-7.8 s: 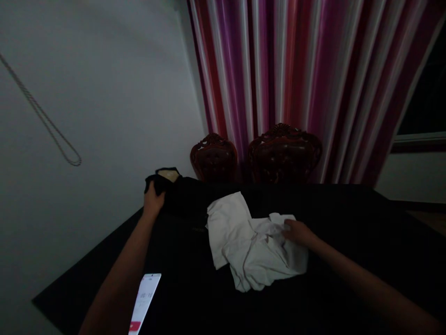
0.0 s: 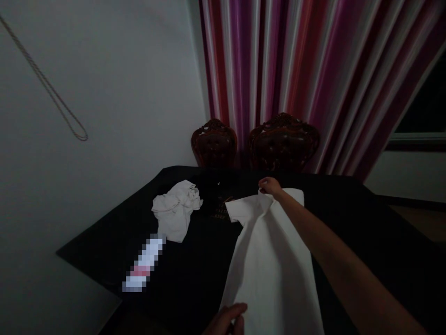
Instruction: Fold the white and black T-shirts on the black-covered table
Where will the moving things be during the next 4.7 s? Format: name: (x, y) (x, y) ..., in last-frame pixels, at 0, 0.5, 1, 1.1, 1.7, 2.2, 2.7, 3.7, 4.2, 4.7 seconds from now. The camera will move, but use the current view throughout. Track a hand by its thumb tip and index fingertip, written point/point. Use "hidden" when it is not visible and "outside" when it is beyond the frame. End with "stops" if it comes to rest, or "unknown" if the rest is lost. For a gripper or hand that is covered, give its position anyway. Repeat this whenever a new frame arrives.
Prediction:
white T-shirt with small chest logo: (272, 261) (268, 266) (264, 266) (263, 261) (263, 239) (262, 244) (265, 249) (268, 291) (273, 264) (263, 236)
right hand: (259, 184)/(260, 185) (241, 186)/(243, 187) (252, 219)/(257, 208) (250, 223)/(257, 209) (282, 196)/(284, 195) (247, 220)/(259, 205) (260, 233)/(259, 230) outside (322, 273)/(307, 259) (284, 242)/(292, 247)

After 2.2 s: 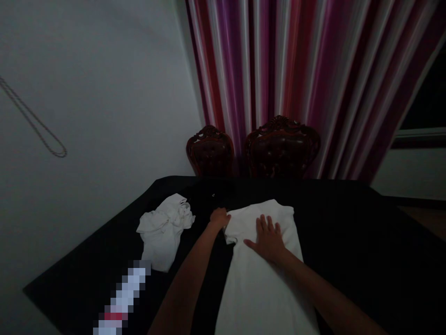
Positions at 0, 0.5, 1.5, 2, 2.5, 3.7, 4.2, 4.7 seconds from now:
white T-shirt with small chest logo: (263, 270) (266, 283) outside (276, 322) (265, 264) outside hidden hidden
left hand: (231, 216)/(225, 214) (255, 245)/(254, 228) outside (219, 287)/(224, 275) unknown
right hand: (245, 240)/(258, 220) (259, 261)/(258, 255) outside (344, 334)/(320, 304) (289, 270)/(300, 276) outside unknown

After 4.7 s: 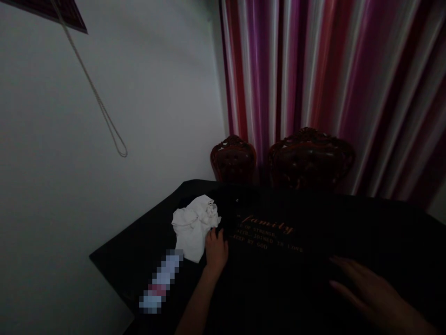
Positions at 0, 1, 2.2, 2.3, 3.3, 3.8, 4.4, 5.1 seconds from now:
black WE11DONE T-shirt: (230, 205) (255, 164) outside (332, 313) (308, 314) (306, 309) (327, 326) (279, 303)
left hand: (240, 249)/(234, 241) (223, 239)/(221, 226) (262, 199)/(259, 201) (268, 216)/(267, 207) (270, 325)/(263, 286) outside outside (173, 283)/(162, 272)

